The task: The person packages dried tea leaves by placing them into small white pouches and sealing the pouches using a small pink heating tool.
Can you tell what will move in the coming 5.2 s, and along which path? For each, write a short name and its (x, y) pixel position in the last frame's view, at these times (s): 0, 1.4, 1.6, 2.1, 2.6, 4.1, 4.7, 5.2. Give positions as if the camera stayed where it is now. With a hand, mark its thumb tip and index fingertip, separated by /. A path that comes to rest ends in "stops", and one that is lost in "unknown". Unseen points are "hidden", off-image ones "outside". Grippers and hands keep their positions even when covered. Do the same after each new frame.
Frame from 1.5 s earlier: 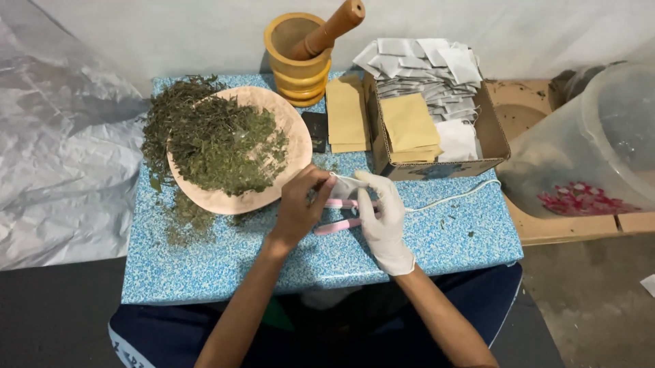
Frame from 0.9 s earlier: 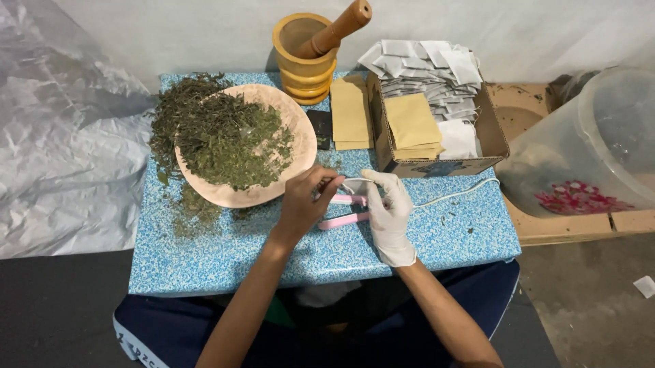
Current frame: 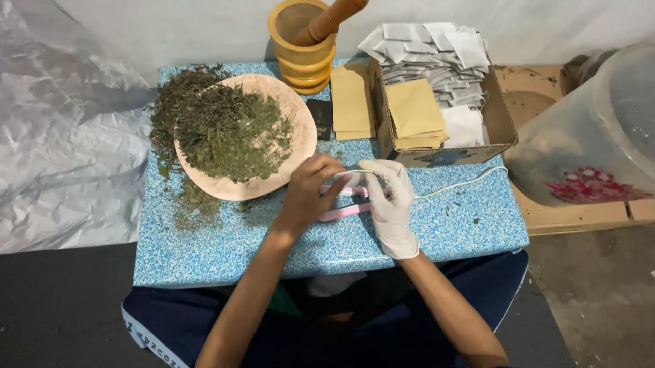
small white tea pouch: (350, 181) (333, 158) (333, 158) (322, 152) (325, 157) (319, 165) stops
pink heat sealer: (351, 202) (355, 199) (355, 198) (383, 171) (366, 157) (356, 164) stops
left hand: (349, 174)/(348, 170) (330, 153)/(324, 160) (329, 152)/(324, 160) (307, 146)/(314, 150) (307, 150)/(318, 156) (334, 164)/(328, 168) (332, 171)/(327, 171) (332, 170)/(327, 171)
right hand: (366, 173)/(364, 165) (345, 216)/(359, 172) (346, 221)/(355, 175) (364, 185)/(384, 160) (340, 175)/(364, 141) (340, 171)/(357, 158) (338, 180)/(357, 162) (337, 181)/(356, 161)

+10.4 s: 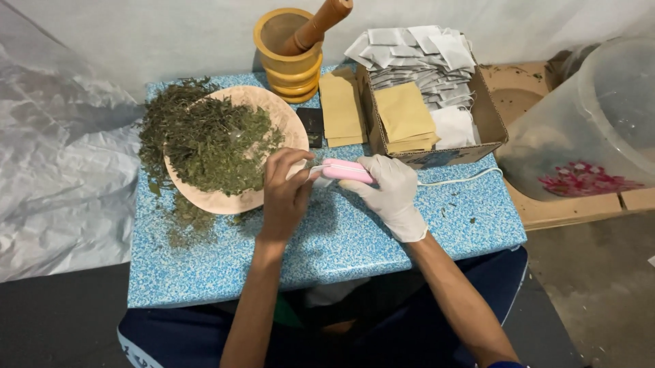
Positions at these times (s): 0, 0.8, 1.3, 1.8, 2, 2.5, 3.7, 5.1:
small white tea pouch: (318, 177) (312, 174) (311, 174) (308, 172) (308, 171) (285, 163) (310, 169) (313, 166)
left hand: (319, 170)/(319, 173) (313, 166)/(309, 176) (310, 165)/(305, 177) (304, 162)/(301, 179) (303, 162)/(299, 181) (276, 158)/(282, 167) (301, 165)/(300, 187) (302, 163)/(310, 165)

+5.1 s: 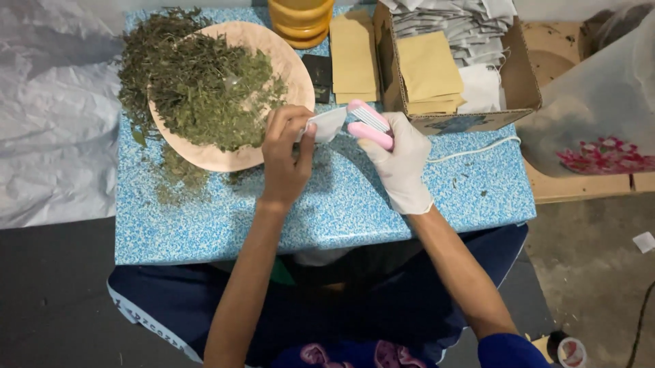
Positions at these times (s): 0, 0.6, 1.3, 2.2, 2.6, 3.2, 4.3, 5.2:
small white tea pouch: (324, 126) (323, 130) (327, 135) (333, 135) (335, 136) (333, 148) (335, 149) (338, 152)
pink heat sealer: (377, 128) (378, 128) (374, 135) (367, 138) stops
left hand: (313, 122)/(320, 125) (308, 124)/(315, 128) (315, 127)/(321, 131) (323, 127)/(330, 132) (327, 128)/(334, 129) (336, 135)/(341, 136) (337, 138)/(340, 140) (345, 142)/(344, 146)
right hand: (348, 140)/(373, 125) (348, 141)/(376, 127) (344, 147)/(372, 130) (340, 152)/(368, 137) (339, 153)/(369, 137) (337, 156)/(366, 140) (340, 152)/(366, 144) (347, 146)/(370, 139)

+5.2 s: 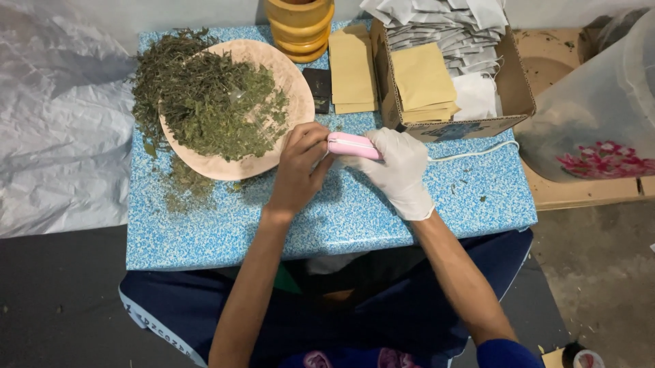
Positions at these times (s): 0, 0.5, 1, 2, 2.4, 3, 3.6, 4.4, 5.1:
small white tea pouch: (334, 157) (330, 151) (327, 147) (316, 147) (310, 144) (313, 139) (320, 147) (315, 147) (312, 147)
pink heat sealer: (362, 147) (367, 147) (369, 145) (369, 144) (370, 145) (381, 142) (360, 143) (352, 141) (348, 138)
left hand: (339, 148)/(339, 152) (339, 147)/(335, 151) (336, 145)/(332, 150) (319, 136)/(309, 150) (311, 130)/(305, 144) (304, 130)/(302, 129) (319, 135)/(317, 135) (327, 140)/(327, 136) (322, 141)/(321, 141)
right hand: (342, 151)/(364, 145) (340, 154)/(371, 144) (340, 155)/(371, 147) (342, 157)/(374, 147) (342, 156)/(372, 144) (348, 159)/(374, 117) (326, 162)/(358, 109) (315, 161)/(341, 127) (312, 158)/(341, 127)

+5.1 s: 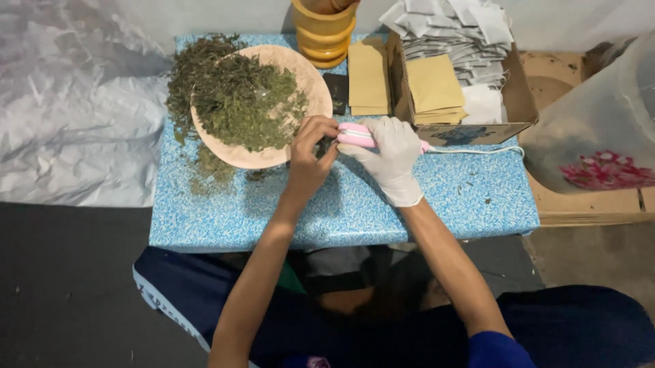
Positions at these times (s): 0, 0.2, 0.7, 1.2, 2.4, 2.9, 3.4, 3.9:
left hand: (341, 139)/(341, 138) (343, 139)/(341, 140) (349, 148)/(353, 140) (349, 144)/(354, 143) (350, 145)/(357, 140) (348, 144)/(356, 140) (350, 144)/(359, 140) (350, 144)/(354, 149)
right hand: (331, 152)/(359, 127) (333, 153)/(363, 130) (331, 158)/(358, 133) (334, 157)/(360, 133) (338, 155)/(360, 136) stops

